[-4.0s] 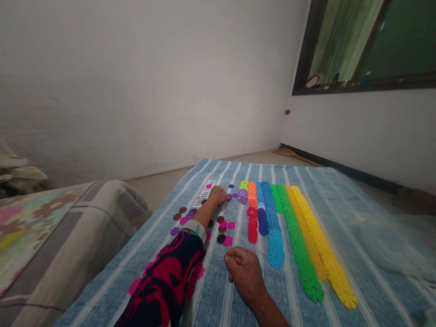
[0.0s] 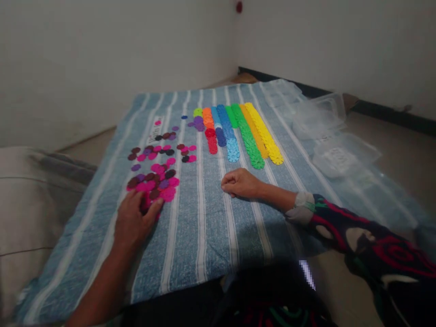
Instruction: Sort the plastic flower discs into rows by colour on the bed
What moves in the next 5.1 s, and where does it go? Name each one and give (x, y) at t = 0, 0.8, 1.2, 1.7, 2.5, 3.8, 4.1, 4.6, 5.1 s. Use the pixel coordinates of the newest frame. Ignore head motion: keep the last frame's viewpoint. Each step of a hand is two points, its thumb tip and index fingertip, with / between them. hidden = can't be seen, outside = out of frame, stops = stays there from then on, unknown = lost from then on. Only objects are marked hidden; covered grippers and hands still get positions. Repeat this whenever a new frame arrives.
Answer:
pile of pink and brown flower discs: (155, 184) (154, 192) (154, 192) (153, 193) (144, 199) (153, 192) (151, 187) (149, 182) (151, 180)
left hand: (161, 199)/(153, 195) (161, 212)/(155, 200) (156, 213)/(153, 201) (148, 215)/(148, 201) (174, 194)/(181, 190) (162, 217)/(148, 200) (166, 204)/(156, 187) (180, 183)/(178, 172) (193, 166)/(197, 162)
right hand: (224, 189)/(224, 193) (202, 191)/(201, 195) (202, 193)/(202, 197) stops

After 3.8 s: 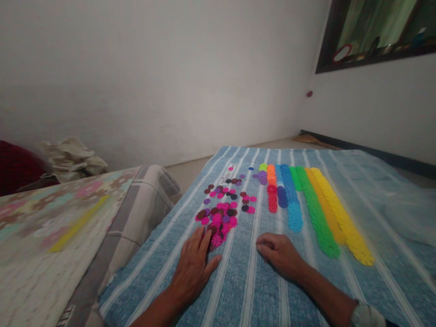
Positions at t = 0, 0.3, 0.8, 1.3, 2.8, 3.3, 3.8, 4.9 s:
purple flower disc: (206, 201) (206, 201) (206, 201) (206, 201) (208, 202) (208, 213) (212, 209) (216, 206)
purple flower disc: (225, 219) (225, 219) (225, 219) (225, 219) (225, 219) (225, 219) (227, 211) (230, 209)
pile of pink and brown flower discs: (219, 224) (219, 219) (219, 214) (219, 212) (219, 218) stops
left hand: (216, 253)/(213, 230) (223, 240)/(221, 219) (240, 225)/(241, 212) (255, 211)/(258, 208) (208, 203)/(207, 205) (210, 212)/(208, 213) (211, 206)/(210, 208) (216, 204)/(216, 207)
right hand: (260, 247)/(257, 253) (259, 247)/(258, 253) (258, 247)/(257, 255) (259, 248)/(258, 256) (259, 248)/(258, 255) (256, 244)/(258, 253) (233, 210)/(232, 211) (234, 213)/(236, 212)

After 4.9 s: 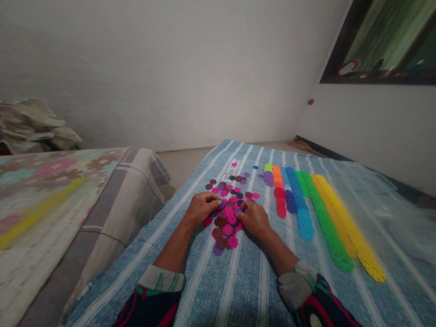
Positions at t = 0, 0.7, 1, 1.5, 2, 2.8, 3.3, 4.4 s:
purple flower disc: (222, 204) (234, 208) (234, 207) (235, 207) (247, 193) (269, 183) hidden hidden
purple flower disc: (237, 209) (235, 208) (234, 207) (235, 207) (247, 193) (269, 183) hidden hidden
left hand: (223, 203)/(221, 205) (233, 206)/(231, 206) (234, 207)/(232, 207) (234, 208)/(235, 208) (229, 200)/(228, 201) (222, 197)/(222, 201) (216, 196)/(217, 199) (212, 196)/(214, 200)
right hand: (239, 214)/(241, 213) (237, 204)/(242, 207) (236, 204)/(240, 206) (235, 205)/(236, 208) (249, 192)/(249, 195) (271, 181)/(269, 181) (265, 184)/(261, 181) (244, 182)/(245, 184)

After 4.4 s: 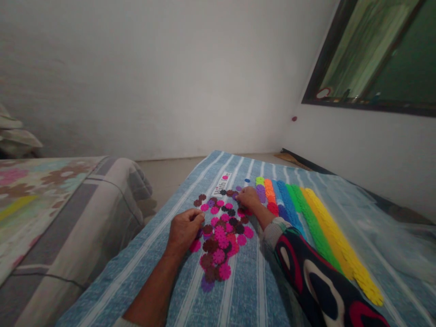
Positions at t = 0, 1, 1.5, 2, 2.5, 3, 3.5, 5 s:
purple flower disc: (236, 195) (263, 198) hidden hidden hidden hidden hidden hidden
left hand: (203, 216)/(205, 219) (202, 215)/(204, 218) (198, 213)/(200, 215) (203, 222)/(203, 225) (203, 238)/(202, 237) (204, 237)/(200, 236) (204, 229)/(200, 231) (210, 237)/(215, 238)
right hand: (238, 197)/(238, 199) (268, 196)/(266, 199) (236, 232)/(235, 235) (230, 239)/(232, 238) (221, 252)/(225, 248) (232, 239)/(233, 240) (228, 244)/(227, 242) (223, 248)/(222, 253)

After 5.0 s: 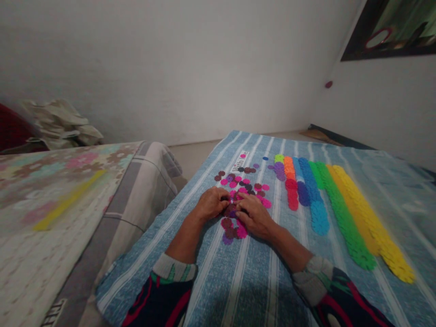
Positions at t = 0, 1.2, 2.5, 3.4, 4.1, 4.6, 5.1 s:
purple flower disc: hidden hidden (242, 195) (268, 180) (280, 175) hidden hidden
left hand: (226, 204)/(231, 206) (232, 199)/(231, 198) (241, 196)/(238, 198) (235, 192)/(233, 195) (227, 190)/(226, 193) (224, 195)/(224, 197) unknown
right hand: (238, 213)/(237, 217) (243, 206)/(243, 212) (247, 196)/(246, 201) (270, 179)/(268, 181) (285, 173)/(283, 174) (264, 187)/(262, 189) (252, 214)/(249, 219)

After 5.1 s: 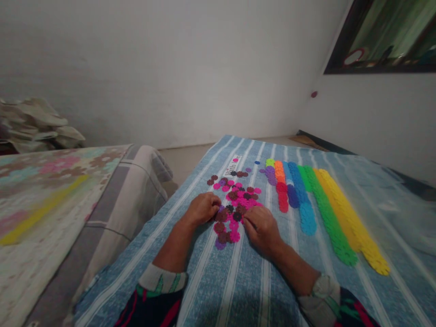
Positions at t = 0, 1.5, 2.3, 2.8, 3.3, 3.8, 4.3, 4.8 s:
purple flower disc: (220, 243) (220, 243) (220, 243) (220, 246) (230, 230) (239, 214) (241, 213) (248, 206)
purple flower disc: (221, 209) (220, 206) (227, 207) (226, 207) (229, 209) (238, 212) (241, 213) (248, 206)
right hand: (245, 218)/(242, 223) (244, 220)/(242, 226) (229, 241)/(226, 234) (222, 250)/(218, 241) (231, 229)/(225, 232) (246, 210)/(240, 216) (244, 210)/(241, 217) (252, 201)/(250, 206)

